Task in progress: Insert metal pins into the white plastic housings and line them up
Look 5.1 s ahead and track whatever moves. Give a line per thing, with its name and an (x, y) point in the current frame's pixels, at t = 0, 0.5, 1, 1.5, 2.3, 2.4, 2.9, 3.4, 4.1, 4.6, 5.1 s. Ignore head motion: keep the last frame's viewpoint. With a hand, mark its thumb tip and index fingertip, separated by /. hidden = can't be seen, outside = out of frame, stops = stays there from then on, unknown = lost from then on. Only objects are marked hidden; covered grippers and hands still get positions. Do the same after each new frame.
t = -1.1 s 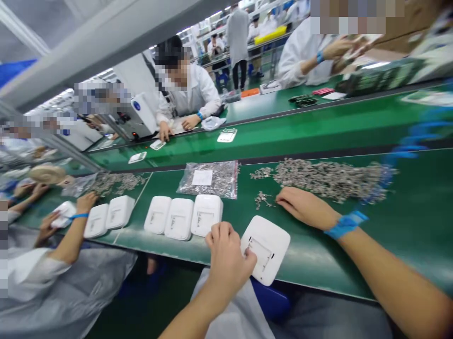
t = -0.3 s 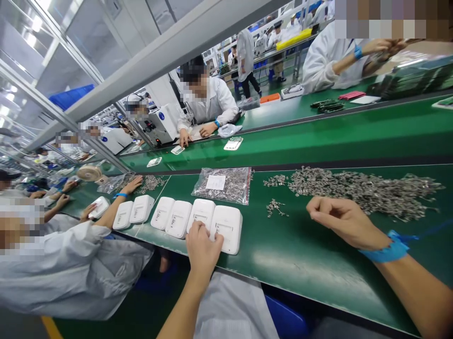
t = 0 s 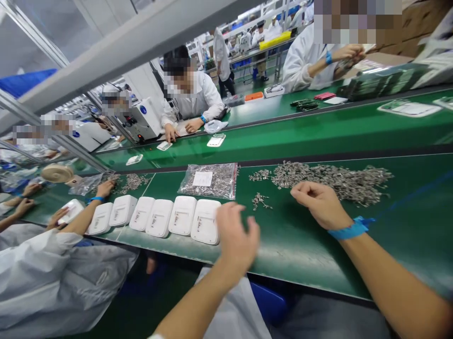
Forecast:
small metal pins: (292, 192) (311, 191) (266, 195) (270, 202) (275, 197) (276, 198) (278, 197) (272, 191) (280, 195) (274, 194) (273, 196)
left hand: (248, 219)/(246, 209) (309, 198)/(314, 194) (259, 201)/(266, 198) (263, 202)/(268, 201) (270, 199)/(274, 202) (271, 200)/(277, 202) (280, 199)/(283, 199) (275, 194)/(271, 192) (280, 196)/(278, 195) (277, 193)/(275, 198) (280, 196)/(275, 205)
right hand: (293, 193)/(308, 203) (310, 184)/(318, 184) (272, 197)/(267, 195) (283, 204)/(281, 202) (281, 198)/(275, 195) (280, 197)/(277, 196) (281, 196)/(279, 197) (276, 195)/(270, 191) (281, 192)/(281, 197) (278, 191)/(277, 202) (278, 201)/(273, 200)

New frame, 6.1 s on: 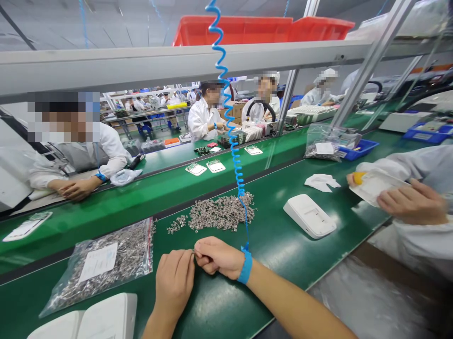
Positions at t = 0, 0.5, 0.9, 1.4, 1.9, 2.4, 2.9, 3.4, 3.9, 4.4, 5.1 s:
white plastic housing: (310, 216) (310, 216) (310, 216) (310, 216) (310, 216) (301, 212) (269, 268) (267, 273) (271, 273) (264, 274) (266, 275)
left hand: (190, 258)/(194, 253) (190, 259)/(195, 256) (175, 253)/(178, 249) (198, 255)/(199, 254) (190, 256)/(197, 253) (249, 249)/(251, 252) (252, 252)/(249, 241) (249, 256)/(251, 250) (252, 257)/(250, 254) (254, 258)/(248, 257) (255, 258)/(249, 259)
right hand: (193, 252)/(202, 256) (190, 252)/(202, 259) (200, 247)/(207, 256) (197, 244)/(200, 257) (197, 250)/(192, 247) (305, 214)/(302, 214) (263, 240)/(261, 243) (259, 255)/(260, 259) (258, 256)/(260, 253) (265, 276)/(257, 272) (266, 276)/(256, 272)

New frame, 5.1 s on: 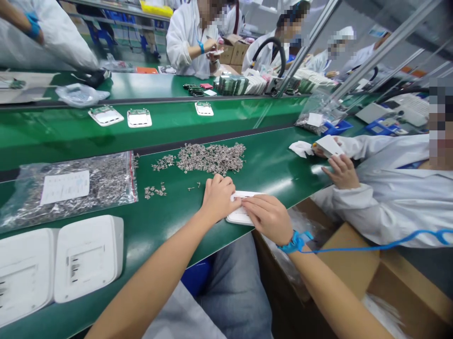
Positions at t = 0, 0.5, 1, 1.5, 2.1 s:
white plastic housing: (243, 208) (176, 246) (140, 245) (136, 240) (136, 240)
white plastic housing: (330, 148) (330, 148) (330, 148) (330, 148) (256, 195)
left hand: (237, 196)/(232, 197) (155, 255)/(150, 264) (121, 263)/(106, 269) (247, 179)/(250, 180) (249, 190)/(248, 183)
right hand: (247, 208)/(239, 205) (197, 194)/(197, 191) (199, 179)/(199, 182) (267, 184)/(261, 182) (264, 178)/(257, 178)

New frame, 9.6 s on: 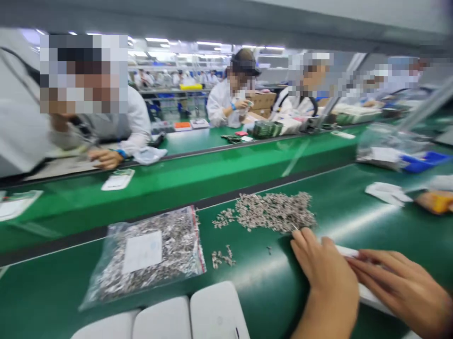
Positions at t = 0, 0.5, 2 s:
white plastic housing: (360, 275) (345, 273) (326, 334)
left hand: (332, 247)/(330, 244) (347, 259)/(335, 252) outside

